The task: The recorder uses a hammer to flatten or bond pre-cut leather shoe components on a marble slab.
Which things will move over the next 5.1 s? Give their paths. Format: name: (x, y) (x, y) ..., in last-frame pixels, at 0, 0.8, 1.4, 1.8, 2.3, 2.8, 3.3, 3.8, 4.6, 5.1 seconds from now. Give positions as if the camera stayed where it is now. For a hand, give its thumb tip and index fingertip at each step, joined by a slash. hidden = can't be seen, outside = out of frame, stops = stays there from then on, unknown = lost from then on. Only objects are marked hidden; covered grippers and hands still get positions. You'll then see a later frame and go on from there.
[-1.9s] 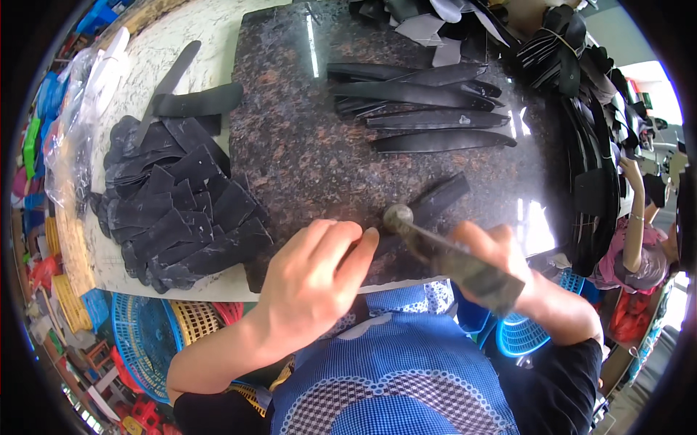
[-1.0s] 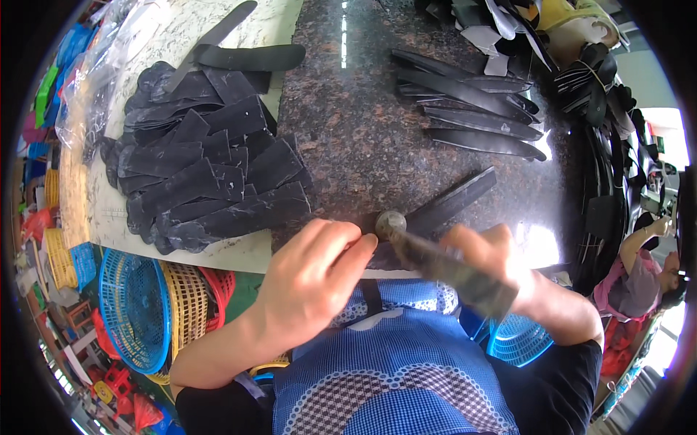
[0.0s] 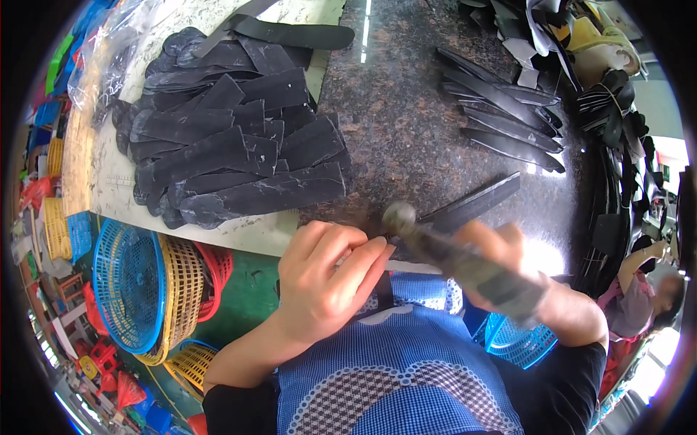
metal hammer: (463, 261) (492, 263) (506, 237) (479, 256) (535, 220) (507, 229) (505, 239) (532, 213) (494, 252) (498, 255)
black leather strip: (455, 213) (483, 235) (474, 224) (465, 229) (471, 248) (463, 251) (461, 251) (455, 244) (444, 259) (445, 264)
left hand: (380, 252)/(379, 243) (405, 223)/(419, 201) (407, 229)/(417, 213) (409, 228)/(415, 212) (423, 216)/(433, 200) (413, 230)/(433, 213) (425, 227)/(434, 213) (424, 218)/(436, 209) (433, 223)/(445, 211) (441, 231)/(449, 214)
right hand: (443, 272)/(453, 252) (479, 271)/(491, 251) (486, 262)/(487, 246) (481, 248)/(491, 230) (504, 239)/(500, 216) (494, 242)/(507, 223) (493, 238)/(505, 224) (503, 245)/(516, 223) (500, 242)/(516, 227) (500, 246)/(516, 234)

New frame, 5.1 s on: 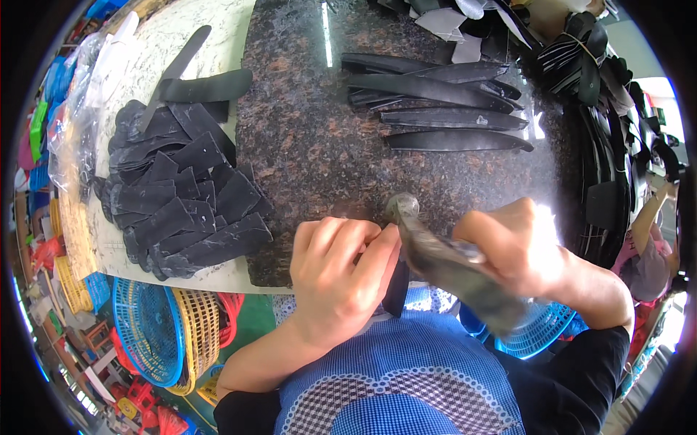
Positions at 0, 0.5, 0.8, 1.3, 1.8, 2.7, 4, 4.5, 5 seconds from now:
metal hammer: (452, 266) (519, 178) (494, 217) (465, 239) (491, 213) (507, 160) (441, 228) (400, 271) (567, 183)
black leather strip: (396, 283) (387, 264) (374, 261) (392, 237) (401, 209) (397, 211) (385, 212) (383, 212) (402, 182)
left hand: (391, 247)/(391, 232) (387, 222)/(390, 221) (387, 226)/(399, 209) (378, 234)/(388, 222) (391, 210)/(403, 194) (369, 230)/(375, 221) (336, 278)/(333, 267) (329, 281)/(324, 281) (368, 229)/(374, 202)
right hand: (454, 255)/(472, 241) (489, 215)/(477, 196) (476, 244)/(479, 220) (460, 247)/(471, 231) (473, 224)/(476, 211) (462, 203)/(460, 190) (415, 255)/(415, 236) (385, 278)/(401, 261) (550, 202)/(534, 231)

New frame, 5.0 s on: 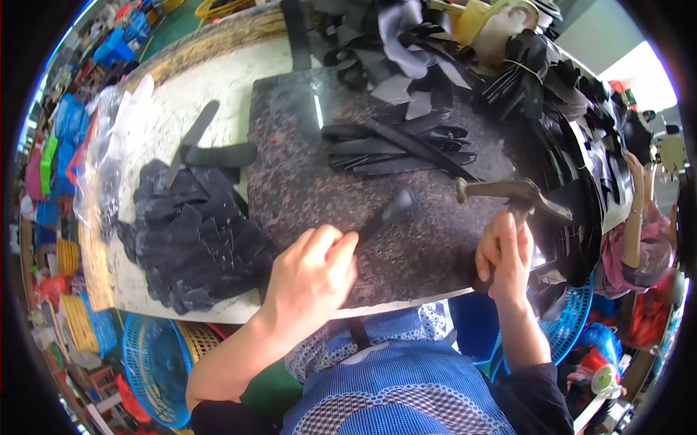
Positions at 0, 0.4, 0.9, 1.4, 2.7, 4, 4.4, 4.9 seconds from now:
metal hammer: (518, 194) (529, 196) (517, 191) (507, 191) (483, 236) (413, 307) (474, 255) (446, 257)
black leather strip: (376, 223) (440, 132) (402, 118) stops
black leather strip: (180, 256) (180, 256) (184, 271) (370, 267) (405, 245) (383, 261) (372, 268) (389, 257)
left hand: (350, 262)/(351, 240) (421, 157)/(414, 124) (195, 274)/(186, 261) (346, 251)/(346, 240) (378, 266)/(398, 243) (342, 297)/(345, 277) (348, 293)/(352, 263) (363, 282)/(376, 258)
right hand: (505, 214)/(497, 243) (524, 221)/(508, 228) (514, 211)/(501, 224) (502, 217)/(494, 238) (454, 269)/(463, 249) (415, 298)/(417, 284) (447, 277)/(449, 264) (437, 272)/(438, 259)

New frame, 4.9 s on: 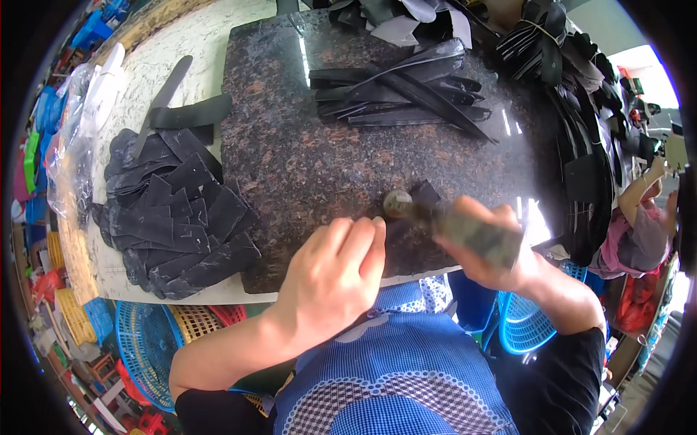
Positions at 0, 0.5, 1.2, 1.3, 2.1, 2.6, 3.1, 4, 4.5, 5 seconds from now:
metal hammer: (457, 226) (456, 217) (429, 245) (443, 241) (403, 275) (391, 292) (396, 283) (438, 260) (441, 267) (414, 276)
black leather strip: (394, 225) (388, 228) (377, 236) (376, 242) (382, 228) (374, 234) (372, 237) (400, 248) (395, 258) (390, 256)
left hand: (363, 254)/(378, 226) (348, 267)/(363, 240) (328, 273)/(331, 264) (328, 274)/(332, 267) (323, 281)/(324, 266) (318, 283)/(313, 276) (320, 285)/(312, 281) (333, 257)/(329, 249) (332, 261)/(328, 245) (330, 264)/(326, 250)
right hand: (446, 242)/(448, 228) (435, 243)/(437, 240) (412, 267)/(407, 252) (412, 267)/(409, 253) (398, 273)/(400, 254) (392, 288)/(383, 274) (391, 292)/(387, 268) (424, 277)/(418, 262) (423, 273)/(421, 266) (412, 274)/(417, 258)

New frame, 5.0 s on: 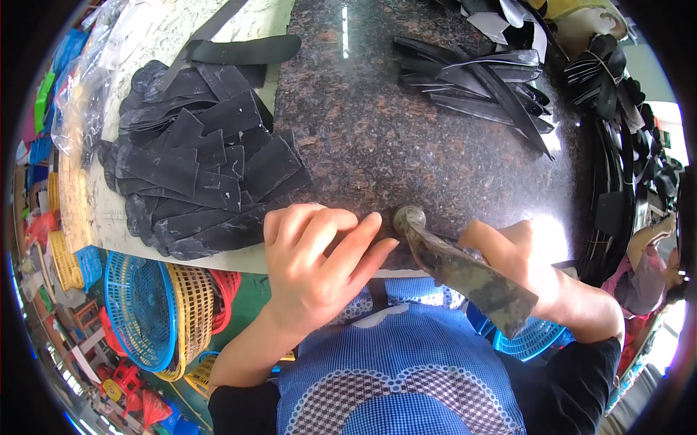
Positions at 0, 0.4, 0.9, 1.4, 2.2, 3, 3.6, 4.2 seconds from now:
metal hammer: (463, 270) (462, 251) (459, 267) (495, 244) (467, 262) (474, 276) (499, 233) (517, 190)
black leather strip: (441, 245) (411, 254) (409, 257) (421, 257) (421, 269) (420, 277) (414, 267) (414, 262)
left hand: (372, 243)/(378, 227) (379, 251)/(388, 238) (386, 250)/(385, 241) (395, 236)/(405, 221) (394, 240)/(399, 230) (399, 248)/(404, 236) (404, 240)/(412, 230) (408, 230)/(409, 228)
right hand: (459, 267)/(471, 252) (455, 260)/(470, 242) (457, 267)/(466, 249) (474, 244)/(485, 229) (467, 255)/(484, 239) (468, 259)/(485, 241) (482, 249)/(496, 235) (491, 220)/(495, 194)

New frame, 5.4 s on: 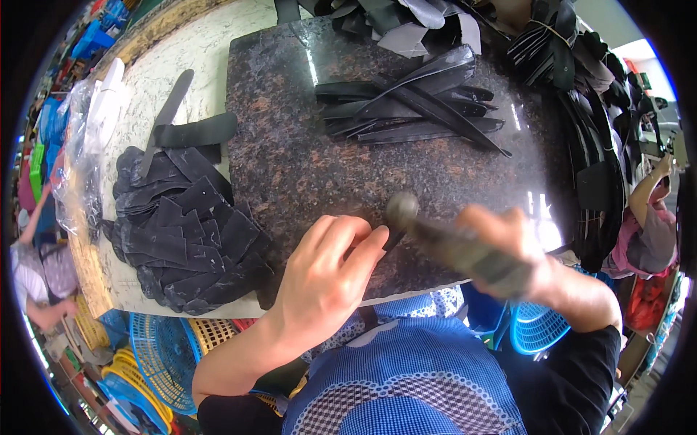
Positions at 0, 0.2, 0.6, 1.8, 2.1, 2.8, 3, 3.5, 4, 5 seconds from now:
metal hammer: (463, 248) (474, 203) (475, 212) (457, 189) (461, 180) (420, 235) (432, 202) (425, 210) (401, 250) (429, 224)
black leather strip: (389, 239) (391, 231) hidden (376, 214) (381, 208) (381, 217) (367, 226) (368, 238) (364, 224) (376, 200)
left hand: (372, 254)/(382, 235) (370, 250)/(376, 237) (380, 251)/(373, 247) (354, 265)/(365, 240) (355, 244)/(363, 234) (355, 273)/(355, 252) (344, 280)/(348, 251) (336, 290)/(335, 270) (332, 291)/(325, 289) (358, 267)/(359, 252)
right hand: (450, 253)/(461, 225) (451, 232)/(462, 206) (478, 215)/(479, 214) (432, 227)/(436, 224) (443, 214)/(448, 210) (424, 250)/(428, 239) (416, 238)/(421, 225) (400, 253)/(401, 237) (391, 269)/(393, 249) (427, 239)/(420, 225)

